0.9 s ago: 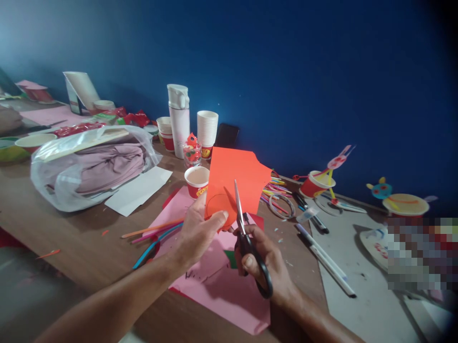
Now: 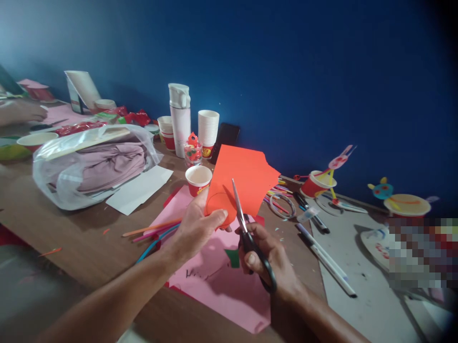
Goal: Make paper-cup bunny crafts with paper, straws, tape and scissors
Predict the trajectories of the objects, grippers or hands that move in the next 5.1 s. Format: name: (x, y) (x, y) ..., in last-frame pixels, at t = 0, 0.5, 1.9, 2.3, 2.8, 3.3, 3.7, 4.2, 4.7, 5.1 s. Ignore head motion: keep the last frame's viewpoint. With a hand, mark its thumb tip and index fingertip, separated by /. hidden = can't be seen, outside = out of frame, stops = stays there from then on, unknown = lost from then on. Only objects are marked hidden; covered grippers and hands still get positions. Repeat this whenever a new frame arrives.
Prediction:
orange paper sheet: (240, 182) (243, 182) (245, 180) (246, 180) (246, 182) (247, 183) (248, 184) (249, 187) stops
left hand: (225, 212)/(230, 209) (225, 213)/(231, 211) (222, 214)/(229, 207) (222, 215)/(230, 206) (221, 217)/(229, 209) (221, 217)/(231, 206) (219, 217)/(228, 209) stops
right hand: (246, 256)/(239, 238) (245, 258)/(240, 239) (248, 259)/(240, 240) (246, 257)/(240, 239) (248, 257)/(239, 239) (246, 256)/(240, 240) (245, 256)/(241, 242) (245, 256)/(239, 242) (246, 256)/(239, 247) (244, 258)/(240, 247)

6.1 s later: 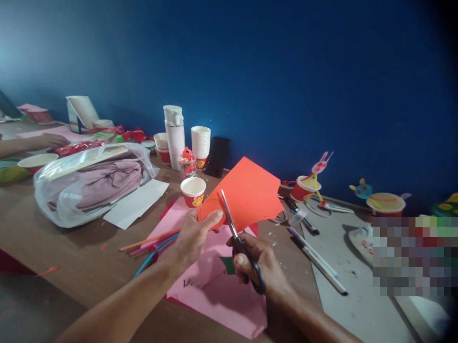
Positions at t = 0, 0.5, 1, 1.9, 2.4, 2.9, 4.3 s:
left hand: (221, 210)/(221, 225) (221, 212)/(221, 224) (222, 213)/(223, 221) (220, 213)/(221, 220) (222, 213)/(221, 222) (223, 213)/(226, 218) (222, 214)/(224, 217)
right hand: (233, 257)/(231, 249) (238, 255)/(233, 253) (238, 255)/(231, 251) (238, 254)/(232, 251) (236, 251)/(236, 257) (234, 249)/(236, 258) (240, 250)/(231, 244)

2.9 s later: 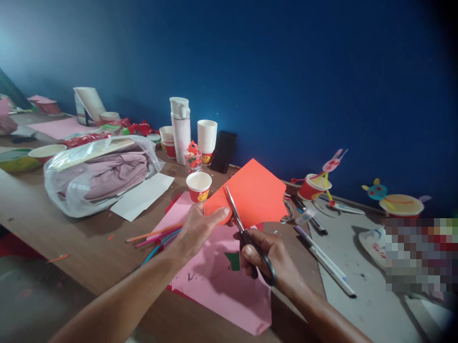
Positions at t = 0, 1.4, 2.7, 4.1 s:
orange paper sheet: (249, 194) (255, 194) (263, 197) (247, 208)
left hand: (230, 209)/(233, 214) (229, 210)/(231, 213) (225, 211)/(230, 214) (225, 218)/(233, 221)
right hand: (241, 246)/(243, 256) (247, 247)/(237, 241) (244, 247)/(238, 247) (252, 238)/(235, 248)

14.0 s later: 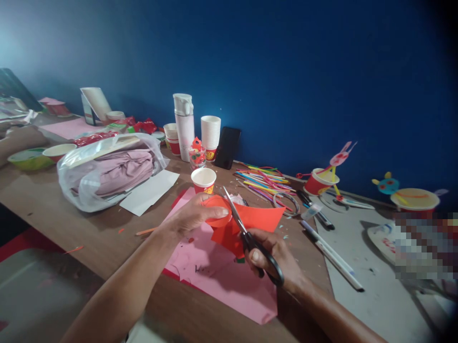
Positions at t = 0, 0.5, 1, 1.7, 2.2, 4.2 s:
black-handled scissors: (246, 236) (246, 236) (245, 236) (257, 226) (250, 232) (246, 235)
orange paper sheet: hidden hidden (239, 226) (263, 207) hidden (240, 227)
right hand: (251, 255)/(241, 251) (250, 253)/(241, 251) (251, 256)/(240, 249) (259, 238)/(246, 237) (254, 243)/(243, 245) (250, 250)/(242, 251)

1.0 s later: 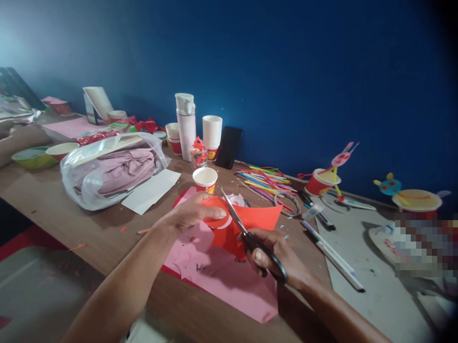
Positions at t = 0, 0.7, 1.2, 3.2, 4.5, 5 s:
black-handled scissors: (246, 235) (258, 226) (251, 231) (247, 234) stops
orange paper sheet: (240, 225) (265, 207) hidden (241, 226) hidden hidden
left hand: (225, 213)/(226, 209) (237, 200)/(241, 203) unknown
right hand: (252, 255)/(241, 249) (260, 238)/(247, 236) (255, 242)/(244, 244) (251, 249)/(243, 250) (251, 250)/(243, 250) (250, 254)/(243, 253)

